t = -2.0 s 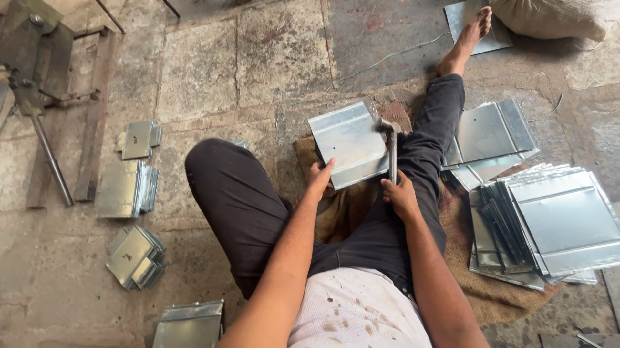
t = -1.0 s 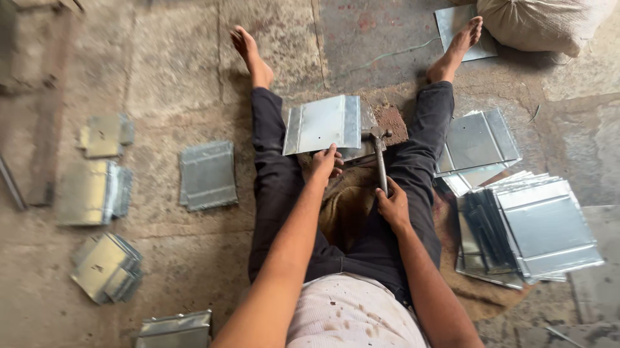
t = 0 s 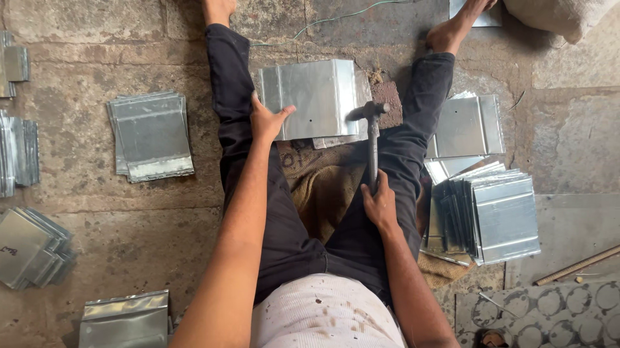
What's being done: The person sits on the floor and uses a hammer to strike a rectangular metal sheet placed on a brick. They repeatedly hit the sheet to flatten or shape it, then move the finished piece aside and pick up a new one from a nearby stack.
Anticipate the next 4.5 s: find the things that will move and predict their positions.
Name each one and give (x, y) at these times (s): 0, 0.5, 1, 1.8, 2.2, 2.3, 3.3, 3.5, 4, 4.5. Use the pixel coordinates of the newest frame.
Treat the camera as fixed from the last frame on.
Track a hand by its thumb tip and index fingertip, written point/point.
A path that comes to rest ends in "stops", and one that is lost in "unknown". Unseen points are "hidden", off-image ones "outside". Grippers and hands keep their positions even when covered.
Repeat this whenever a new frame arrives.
ball-peen hammer: (373, 143) (365, 145) (505, 281) (379, 150) (565, 237) (549, 273) (381, 130) (521, 116) (399, 121) (398, 133)
ribbed metal sheet with a small hole: (308, 100) (315, 99) (317, 100) (320, 102) (325, 106) (325, 109) (323, 114) (324, 117) stops
left hand: (294, 107)/(254, 90) (295, 105)/(269, 96) (296, 105)/(270, 96) (298, 108)/(274, 99) (303, 116)/(279, 107) (303, 114)/(282, 107) (299, 117)/(278, 113) (300, 119)/(279, 117) (302, 122)/(280, 119) (301, 125)/(281, 124)
right hand: (363, 183)/(375, 168) (364, 173)/(361, 186) (455, 253)/(421, 219) (379, 184)/(371, 195) (499, 241)/(457, 209) (477, 241)/(444, 207) (384, 169)/(379, 183) (470, 179)/(440, 177) (400, 164)/(391, 175) (391, 167)/(385, 164)

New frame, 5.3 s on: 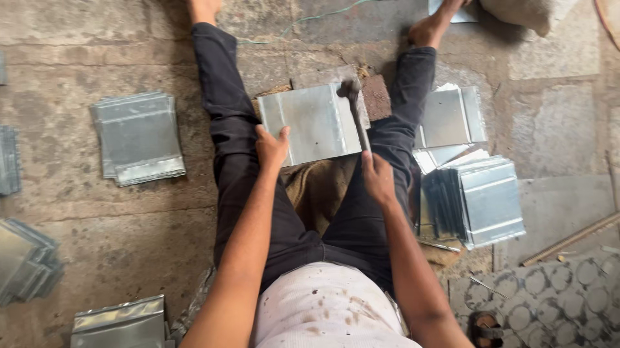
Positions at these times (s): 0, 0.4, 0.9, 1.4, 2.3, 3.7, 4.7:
ball-peen hammer: (357, 120) (369, 111) (363, 100) (350, 108) (388, 107) (361, 132) (351, 119)
ribbed metal sheet with a small hole: (311, 124) (313, 123) (308, 119) (312, 106) (306, 101) (306, 105) (307, 121)
left hand: (288, 128)/(267, 128) (289, 126)/(268, 127) (284, 124)/(264, 125) (287, 110)/(261, 111) (282, 103)/(259, 106) (282, 111)/(261, 110) (284, 125)/(264, 127)
right hand: (370, 152)/(367, 166) (373, 135)/(369, 147) (369, 136)/(365, 153) (357, 134)/(354, 149) (376, 145)/(390, 122) (366, 162)/(375, 138) (364, 134)/(368, 122)

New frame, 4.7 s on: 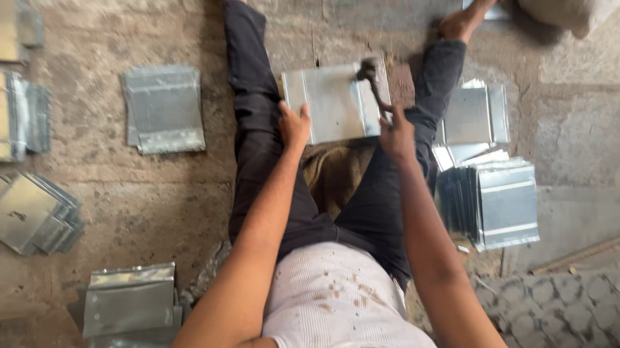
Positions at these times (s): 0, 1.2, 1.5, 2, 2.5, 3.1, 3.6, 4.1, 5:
ball-peen hammer: (376, 95) (391, 116) (391, 110) stops
ribbed metal sheet with a small hole: (331, 103) (160, 121) (172, 112) stops
ribbed metal sheet: (508, 206) (508, 206) (508, 206) (508, 206) (508, 206) (508, 206) (513, 200) (400, 105) (327, 119)
left hand: (309, 105)/(288, 106) (152, 160)/(148, 179) (193, 143)/(174, 162) (283, 137)/(268, 122) (350, 173)/(343, 155) (332, 167)/(326, 158) (334, 164)/(330, 156) (316, 129)/(309, 119) (286, 112)/(280, 108)
right hand: (388, 116)/(393, 105) (383, 146)/(398, 123) (383, 137)/(396, 117) (453, 168)/(474, 160) (452, 214)/(491, 214) (499, 231)/(511, 251) (513, 222)/(510, 219) (428, 135)/(424, 126) (385, 129)/(375, 137)

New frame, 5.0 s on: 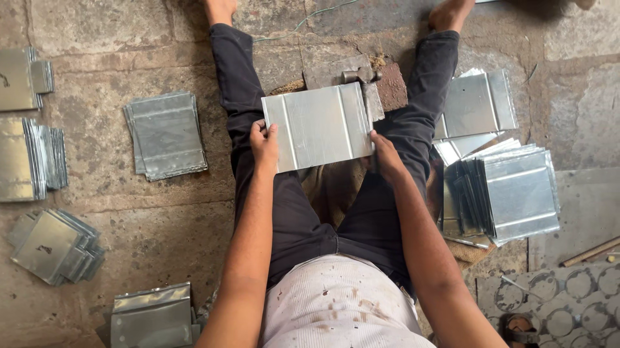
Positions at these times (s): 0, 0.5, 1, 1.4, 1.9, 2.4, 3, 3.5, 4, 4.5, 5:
ball-peen hammer: (366, 97) (393, 116) (413, 118) (395, 109) (374, 137) (431, 124) (378, 108) (393, 93) (400, 100) (385, 120) (406, 95)
ribbed metal sheet: (318, 127) (299, 111) (341, 109) (329, 103) (318, 96) (324, 93) (322, 95) (324, 96) (327, 93) stops
left hand: (276, 125)/(270, 121) (263, 113)/(257, 107) (314, 144)/(318, 141) (321, 137)/(284, 112) (327, 103)/(308, 78) (351, 98)/(347, 75) (349, 99)/(345, 75) (350, 101)/(346, 77) (353, 99)/(349, 75) (353, 99)/(349, 75) (355, 106)/(353, 81)
right hand: (375, 131)/(366, 140) (399, 139)/(388, 151) (406, 140)/(398, 148) (388, 144)/(388, 148) (371, 149)/(384, 121) (413, 146)/(432, 124) (386, 128)/(389, 101) (388, 121)/(396, 94) (396, 129)/(404, 103) (390, 140)/(395, 116) (401, 124)/(410, 102)

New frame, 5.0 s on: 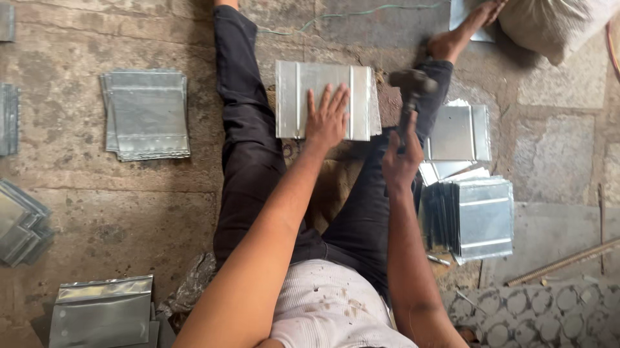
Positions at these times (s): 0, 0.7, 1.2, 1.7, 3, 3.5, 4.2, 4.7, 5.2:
ball-peen hammer: (407, 108) (398, 85) (381, 110) (382, 125) (372, 148) (365, 151) (411, 143) (408, 150) (617, 269)
ribbed metal sheet: (323, 101) (320, 101) (320, 104) (320, 102) (321, 101) (325, 88) stops
left hand: (346, 113)/(347, 89) (343, 113)/(344, 88) (344, 112)/(343, 88) (346, 112)/(343, 88) (327, 112)/(322, 87) (335, 96)/(325, 69) (307, 96)/(280, 85) stops
right hand: (393, 136)/(407, 116) (385, 107)/(398, 85) (380, 130)/(391, 107) (379, 142)/(390, 120) (371, 166)/(376, 169) (363, 168)/(360, 181) (409, 192)/(392, 194) (409, 176)/(402, 178) (570, 236)/(561, 212)

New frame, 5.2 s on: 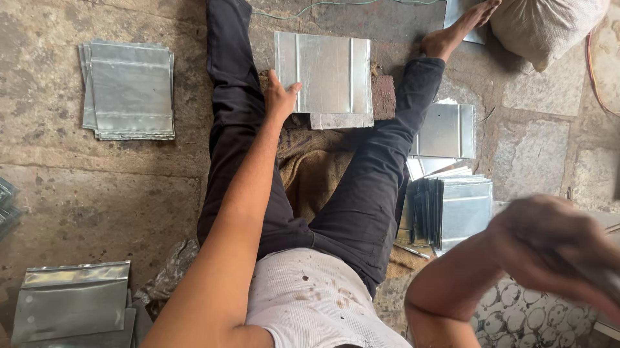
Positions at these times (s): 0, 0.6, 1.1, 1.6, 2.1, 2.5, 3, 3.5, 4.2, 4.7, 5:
ball-peen hammer: (591, 276) (488, 123) (360, 132) (595, 267) (488, 106) (473, 195) (590, 176) (375, 120) (359, 116) (599, 261) (357, 115)
right hand: (551, 242)/(545, 219) (452, 176)/(434, 179) (361, 160)/(363, 165) (520, 208)/(543, 207) (449, 163)/(448, 160) (429, 165)/(420, 159) (544, 191)/(547, 162) (375, 155)/(368, 164) (373, 147)/(367, 153) (556, 250)/(560, 211) (364, 146)/(359, 156)

